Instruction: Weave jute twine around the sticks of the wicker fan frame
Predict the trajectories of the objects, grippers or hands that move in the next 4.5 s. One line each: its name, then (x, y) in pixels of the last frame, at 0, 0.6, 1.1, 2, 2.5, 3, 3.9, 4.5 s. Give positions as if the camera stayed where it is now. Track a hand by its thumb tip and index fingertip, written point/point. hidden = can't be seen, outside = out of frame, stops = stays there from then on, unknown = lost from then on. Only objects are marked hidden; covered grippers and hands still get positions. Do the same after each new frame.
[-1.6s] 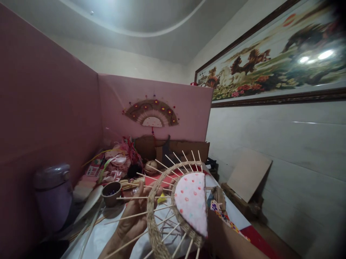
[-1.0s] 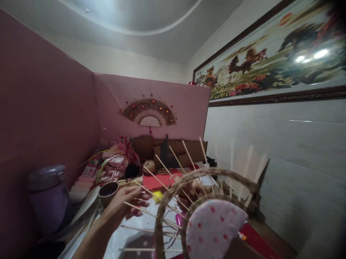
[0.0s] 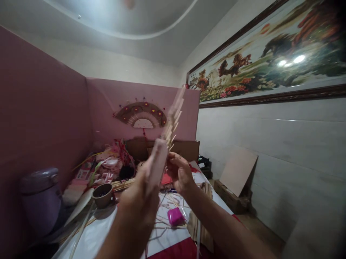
wicker fan frame with polka-dot center: (164, 147) (136, 199) (139, 203) (138, 205) (143, 209) (142, 221) (138, 221) (135, 220)
strand of jute twine: hidden (157, 174) (157, 176) (171, 174) (164, 180) (163, 178) (161, 174) (162, 175)
left hand: (150, 185)/(146, 159) (129, 196)/(131, 185) (132, 202)/(131, 188) (129, 204)/(128, 191) (132, 202)/(136, 198) (127, 210)/(131, 201) (132, 206)/(132, 204) (128, 207)/(131, 202)
right hand: (165, 156)/(161, 154) (159, 172)/(158, 171) (159, 174)/(157, 174) (177, 163)/(177, 164) (163, 175)/(163, 177) (149, 184)/(149, 184) (162, 163)/(166, 163) (163, 161)/(165, 163)

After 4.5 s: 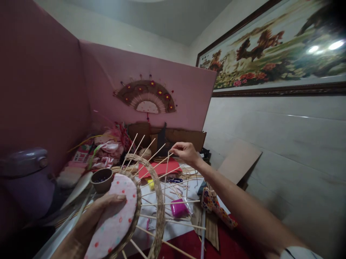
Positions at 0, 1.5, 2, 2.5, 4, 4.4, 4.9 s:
wicker fan frame with polka-dot center: (137, 214) (145, 217) (149, 220) hidden hidden (151, 220) (155, 219)
strand of jute twine: (167, 165) (167, 161) (152, 162) (164, 162) (150, 156) (132, 171) (132, 169)
left hand: (129, 200)/(132, 194) (135, 206)/(137, 202) (139, 211)/(138, 205) unknown
right hand: (170, 150)/(171, 153) (168, 148)/(170, 149) (153, 155)/(154, 156) (164, 156)/(166, 155) (148, 147)/(150, 148) (134, 166)/(135, 166) (133, 161)/(135, 162)

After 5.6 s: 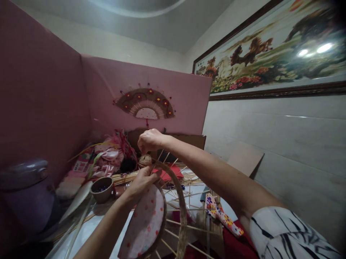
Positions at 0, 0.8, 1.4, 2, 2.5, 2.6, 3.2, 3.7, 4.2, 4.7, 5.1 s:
wicker fan frame with polka-dot center: (164, 219) (167, 221) (168, 226) (169, 227) (171, 228) (170, 228) (170, 229) (172, 229) (167, 228) (161, 226) (161, 225)
strand of jute twine: (147, 156) (169, 167) (170, 166) (164, 155) (142, 166) (140, 168) (142, 168) (159, 167) (167, 163) (171, 179) (172, 182)
left hand: (165, 172)/(166, 172) (167, 182)/(166, 166) (166, 184)/(162, 166) (168, 187)/(166, 174) (168, 186)/(167, 175) (167, 186)/(166, 174) (168, 187)/(165, 180) (170, 186)/(166, 175) (164, 185)/(162, 173) (159, 181)/(156, 171) (158, 183)/(157, 172)
right hand: (143, 156)/(143, 153) (174, 172)/(177, 172) (175, 162)/(176, 163) (159, 144)/(161, 144) (139, 163)/(140, 162) (136, 167)/(138, 165) (141, 165)/(141, 163) (156, 165)/(155, 162) (170, 155)/(174, 156) (178, 183)/(176, 182) (179, 185)/(177, 185)

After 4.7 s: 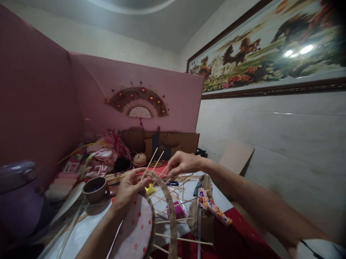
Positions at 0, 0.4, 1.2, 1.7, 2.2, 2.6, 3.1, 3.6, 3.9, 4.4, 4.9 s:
strand of jute twine: (163, 176) (164, 178) (167, 160) (165, 182) (163, 183) (166, 168) (167, 192) (167, 194) (170, 185) (169, 182) (164, 194)
left hand: (151, 178)/(149, 169) (151, 180)/(150, 169) (152, 181)/(150, 171) (149, 179)/(149, 168) (148, 180)/(149, 179) (147, 180)/(151, 175) (148, 181)/(150, 177) (147, 182)/(150, 177) (147, 179)/(150, 177) (145, 179)/(148, 174) (144, 181)/(151, 173)
right hand: (169, 179)/(168, 178) (170, 181)/(168, 181) (173, 154)/(178, 156) (168, 187)/(171, 185) (165, 186)/(168, 186) (170, 167)/(173, 170) (170, 195)/(175, 195) (170, 198)/(175, 197) (176, 184)/(176, 187) (174, 183)/(176, 185) (164, 197)/(166, 198)

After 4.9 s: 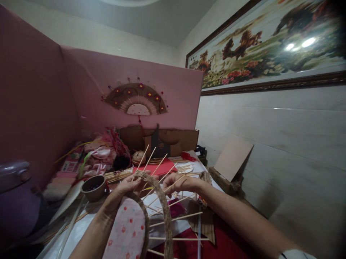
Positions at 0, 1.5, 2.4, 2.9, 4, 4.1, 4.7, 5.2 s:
strand of jute twine: (163, 191) (167, 206) (171, 202) (165, 207) (165, 197) (165, 198) stops
left hand: (142, 180)/(149, 171) (139, 175)/(147, 166) (134, 173)/(143, 163) (130, 171)/(140, 163) (157, 192)/(159, 175) (154, 185)/(156, 175) (154, 192)/(158, 182) (156, 192)/(160, 182)
right hand: (164, 195)/(166, 195) (175, 211)/(172, 212) (178, 211)/(179, 212) (163, 210)/(163, 207) (166, 197)/(166, 197) (166, 197)/(167, 197) (167, 199)/(167, 200) (167, 200)/(168, 202)

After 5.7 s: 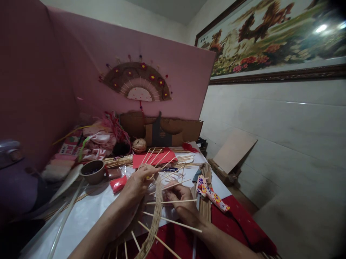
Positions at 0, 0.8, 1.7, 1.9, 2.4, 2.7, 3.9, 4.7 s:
wicker fan frame with polka-dot center: (142, 212) (142, 214) (139, 211) (140, 212) (139, 212) (138, 214) (138, 212) (141, 204)
strand of jute twine: (163, 189) (163, 190) (160, 193) (160, 193) (160, 195) (161, 196) (160, 199) (162, 191)
left hand: (154, 180)/(161, 170) (159, 174)/(159, 168) (157, 176)/(158, 169) (158, 180)/(160, 174) (160, 190)/(159, 195) (157, 195)/(157, 198) (148, 199)/(153, 198) (158, 193)/(160, 192)
right hand: (165, 191)/(163, 192) (164, 194)/(161, 195) (166, 201)/(159, 201) (165, 200)/(159, 199) (163, 199)/(160, 196) (160, 203)/(164, 206) (161, 205)/(161, 209) (161, 196)/(160, 205)

